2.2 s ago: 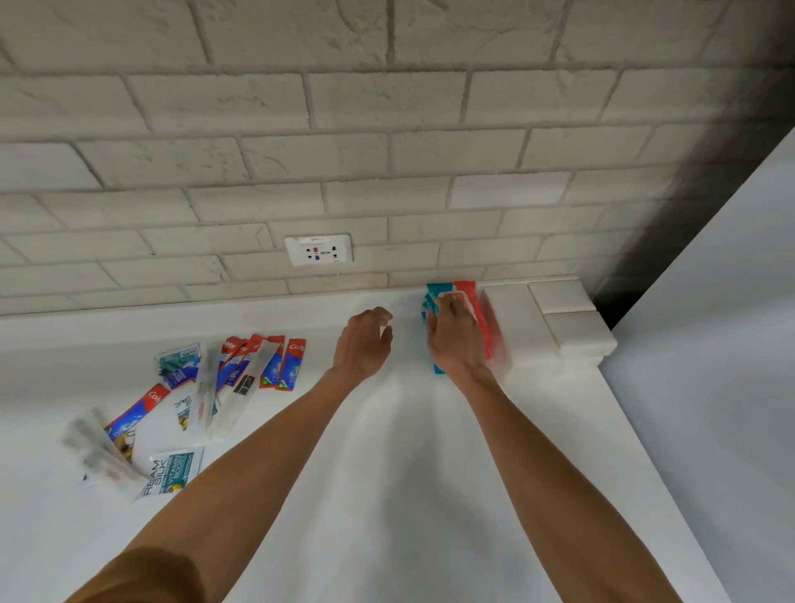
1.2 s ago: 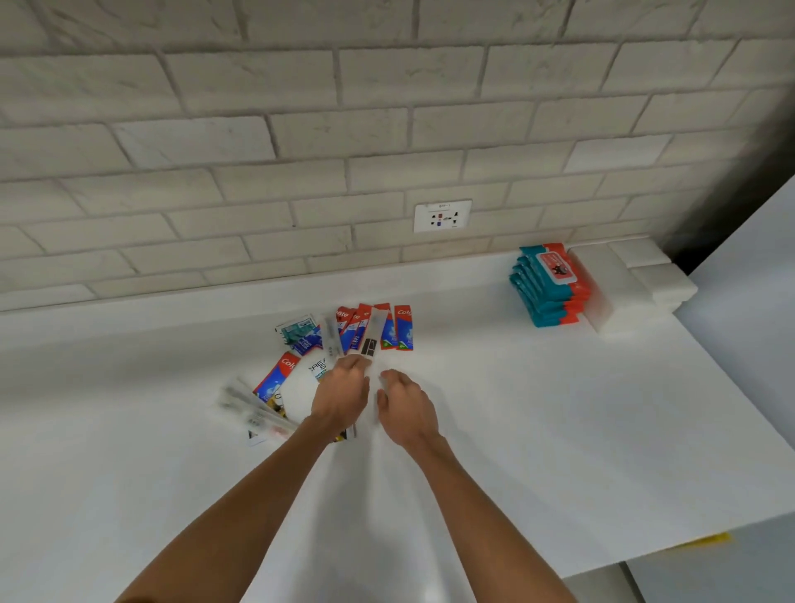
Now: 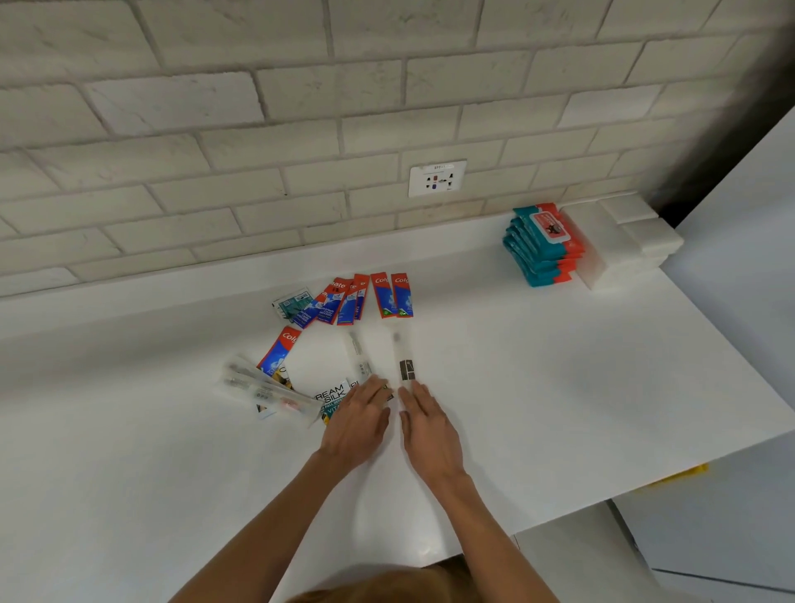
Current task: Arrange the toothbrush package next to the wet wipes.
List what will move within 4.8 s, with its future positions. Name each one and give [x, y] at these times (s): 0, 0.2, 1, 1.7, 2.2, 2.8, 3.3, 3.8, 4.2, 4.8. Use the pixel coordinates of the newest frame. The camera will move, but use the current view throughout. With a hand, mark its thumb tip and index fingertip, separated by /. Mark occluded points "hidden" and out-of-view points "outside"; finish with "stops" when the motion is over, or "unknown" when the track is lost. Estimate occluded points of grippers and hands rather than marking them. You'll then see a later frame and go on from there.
toothbrush in clear wrapper: [406, 368] [424, 369] [502, 350] [508, 293] [497, 275] [500, 274] stops
left hand: [384, 411]/[390, 390] [385, 410]/[389, 390] [479, 374]/[502, 349] [517, 316]/[509, 292] [508, 295]/[497, 274] [510, 295]/[500, 274] [515, 293]/[509, 272] [503, 287]/[495, 268] [453, 321]/[447, 308] [353, 397]/[360, 381]
right hand: [406, 413]/[404, 389] [427, 425]/[423, 394] [513, 397]/[513, 369] [519, 351]/[525, 326] [510, 326]/[516, 300] [513, 324]/[518, 301] [518, 321]/[525, 299] [517, 319]/[525, 299] [515, 327]/[524, 305] [396, 389]/[398, 375]

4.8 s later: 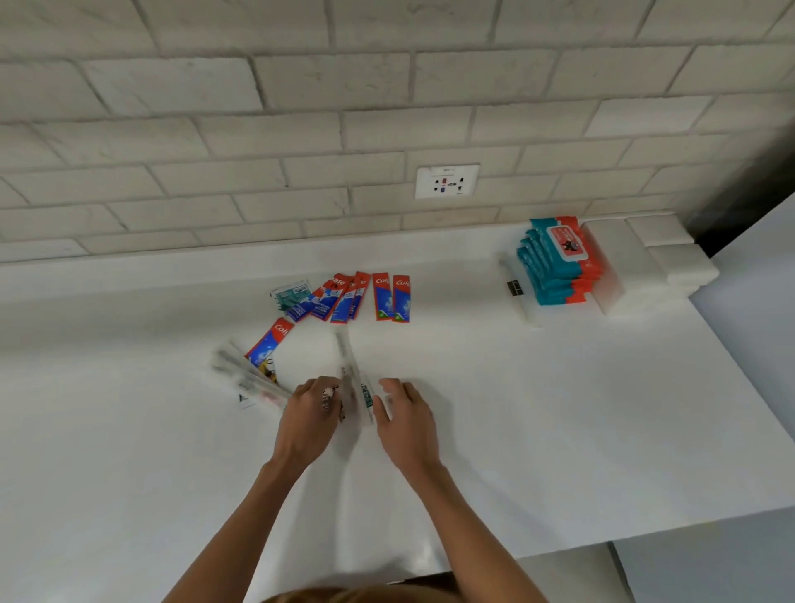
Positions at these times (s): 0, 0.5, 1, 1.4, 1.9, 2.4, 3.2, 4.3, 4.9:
toothbrush in clear wrapper: [349, 372] [352, 368] [343, 377] [366, 370] [468, 350] [516, 315] [506, 286] stops
left hand: [331, 400]/[341, 385] [310, 412]/[321, 409] [349, 386]/[357, 393] [371, 377]/[381, 384] [483, 358]/[481, 367] [526, 322]/[527, 326] [521, 324]/[506, 277] [515, 324]/[502, 281] [399, 360]/[398, 344]
right hand: [376, 398]/[381, 382] [357, 407]/[360, 401] [376, 408]/[374, 410] [397, 417]/[397, 420] [484, 390]/[494, 388] [524, 342]/[539, 356] [516, 307]/[525, 308] [525, 313]/[534, 297] [426, 363]/[431, 350]

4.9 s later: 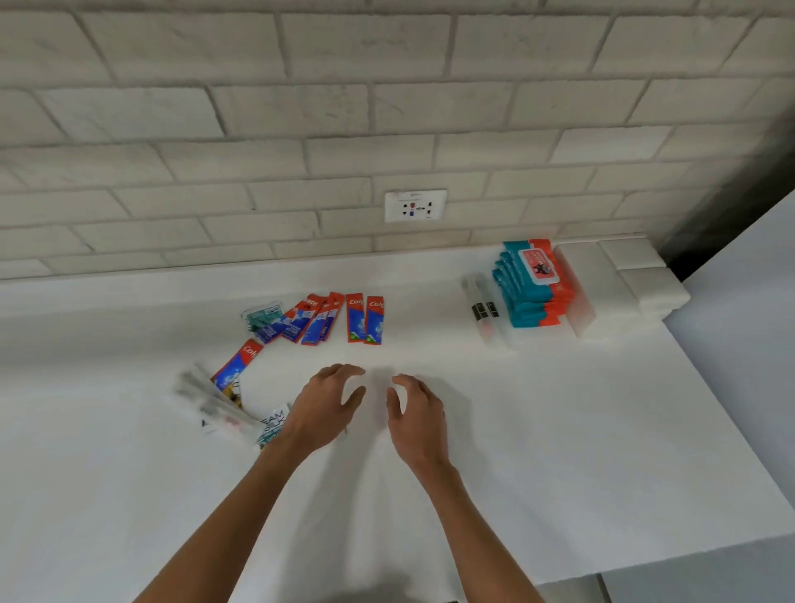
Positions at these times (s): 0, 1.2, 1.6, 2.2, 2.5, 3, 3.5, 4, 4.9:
toothbrush in clear wrapper: [217, 412] [223, 416] [266, 440] [280, 437] [279, 436] [352, 411] [444, 378] [474, 333] [473, 311]
left hand: [363, 386]/[363, 369] [216, 435]/[224, 409] [234, 446]/[250, 430] [232, 429]/[235, 416] [243, 411]/[243, 420] [363, 429]/[341, 444] [457, 395]/[438, 409] [479, 350]/[475, 350] [479, 343]/[473, 310]
right hand: [391, 389]/[397, 376] [233, 438]/[240, 418] [291, 454]/[287, 453] [318, 452]/[318, 451] [302, 469]/[307, 473] [368, 451]/[372, 453] [464, 421]/[474, 419] [486, 363]/[499, 381] [480, 332]/[490, 324]

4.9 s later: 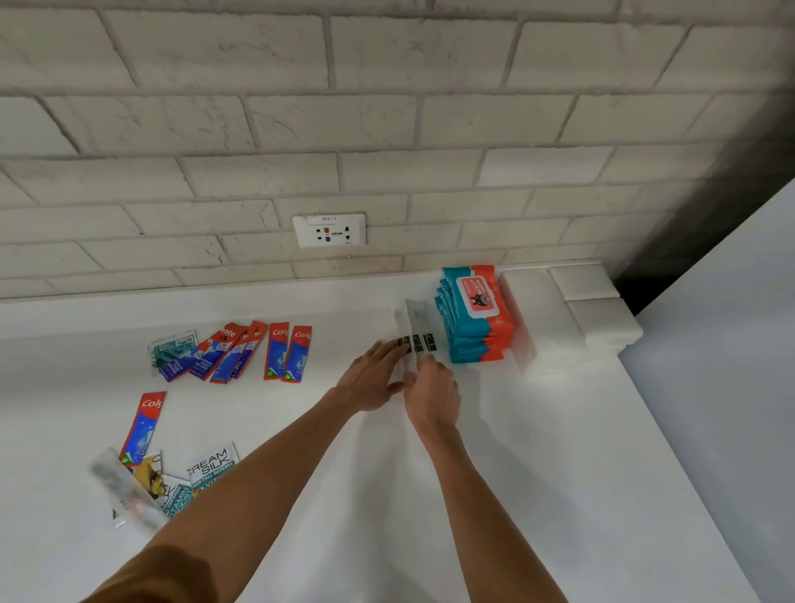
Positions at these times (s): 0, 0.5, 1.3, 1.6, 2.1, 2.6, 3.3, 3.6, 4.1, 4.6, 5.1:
toothbrush in clear wrapper: [132, 494] [132, 494] [132, 494] [132, 494] [125, 508] [124, 509] [128, 518] [144, 525] [165, 521] [244, 482] [353, 436]
left hand: [406, 383]/[404, 344] [413, 386]/[405, 343] [355, 398]/[354, 370] [246, 444]/[256, 428] [101, 499]/[112, 477] [94, 518]/[108, 492] [93, 528]/[97, 515] [86, 522]/[102, 509] [99, 497]/[120, 500] [239, 455]/[233, 468] [364, 445]/[345, 453]
right hand: [408, 370]/[421, 361] [417, 383]/[428, 365] [379, 400]/[386, 380] [300, 447]/[303, 428] [153, 522]/[164, 509] [147, 541]/[152, 534] [190, 522]/[177, 518] [191, 521]/[196, 522] [217, 531]/[233, 532] [267, 531]/[273, 525] [369, 478]/[374, 474]

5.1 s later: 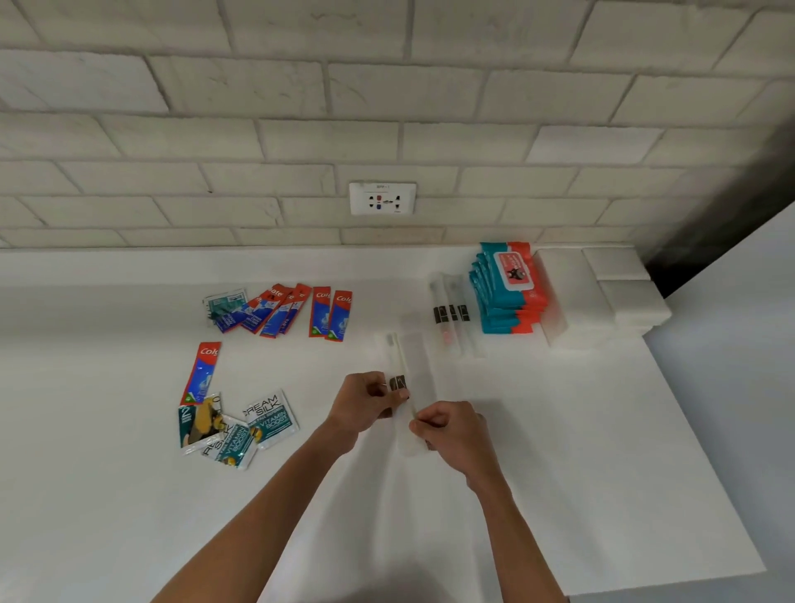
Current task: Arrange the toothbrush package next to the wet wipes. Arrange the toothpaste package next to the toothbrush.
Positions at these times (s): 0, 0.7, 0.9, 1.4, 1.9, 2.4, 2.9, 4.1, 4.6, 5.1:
toothbrush in clear wrapper: [399, 387] [430, 322] [428, 315] stops
left hand: [407, 396]/[390, 402] [424, 348]/[414, 327] [429, 345]/[420, 317] [439, 356]/[437, 310] [439, 352]/[438, 312] [440, 352]/[439, 312] [398, 356]/[392, 325] [320, 356]/[326, 334] [331, 349]/[332, 325] [338, 346]/[339, 323]
right hand: [412, 424]/[416, 422] [437, 350]/[440, 348] [437, 338]/[440, 341] [436, 332]/[448, 329] [444, 337]/[452, 323] [440, 346]/[452, 323] [418, 352]/[424, 336] [325, 363]/[334, 330] [333, 365]/[343, 330] [346, 357]/[357, 327]

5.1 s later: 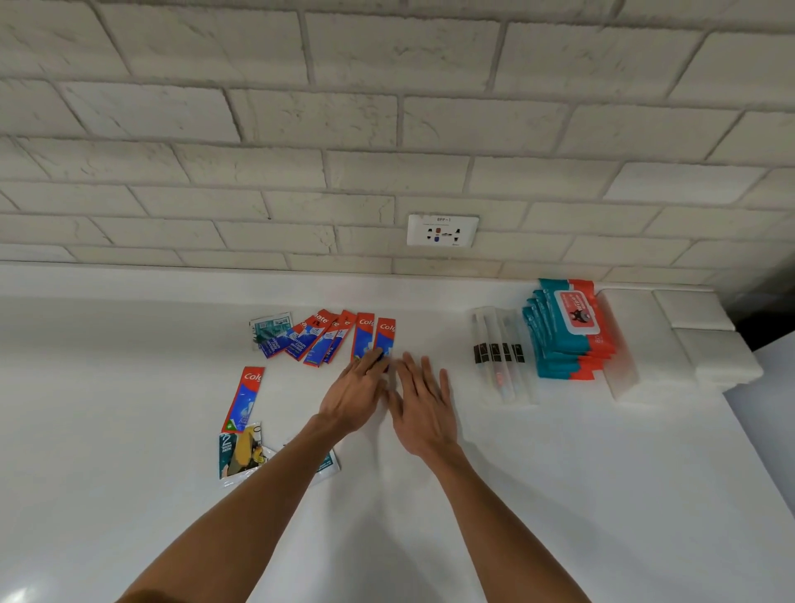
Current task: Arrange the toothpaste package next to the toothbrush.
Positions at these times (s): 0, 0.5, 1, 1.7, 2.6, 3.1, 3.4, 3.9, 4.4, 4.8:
red and blue toothpaste sachet: [384, 342] [405, 340] [418, 333] stops
red and blue toothpaste sachet: [361, 337] [361, 337] [361, 337] [362, 335] [377, 400] [381, 400] [395, 374] [416, 347] [420, 334] [418, 334]
left hand: [383, 381]/[385, 356] [400, 363]/[412, 344] [412, 359]/[424, 337] [369, 359]/[366, 344] [370, 439]/[377, 421] [370, 426]/[365, 408] [384, 399]/[386, 399] [403, 366]/[401, 360] [412, 359]/[410, 347] [410, 360]/[411, 350]
right hand: [391, 394]/[403, 362] [415, 398]/[429, 367] [414, 397]/[431, 365] [414, 399]/[431, 367] [379, 390]/[390, 370] [389, 381]/[399, 371] [404, 364]/[418, 364] [422, 368]/[427, 363] [429, 353]/[430, 348] [428, 354]/[425, 351]

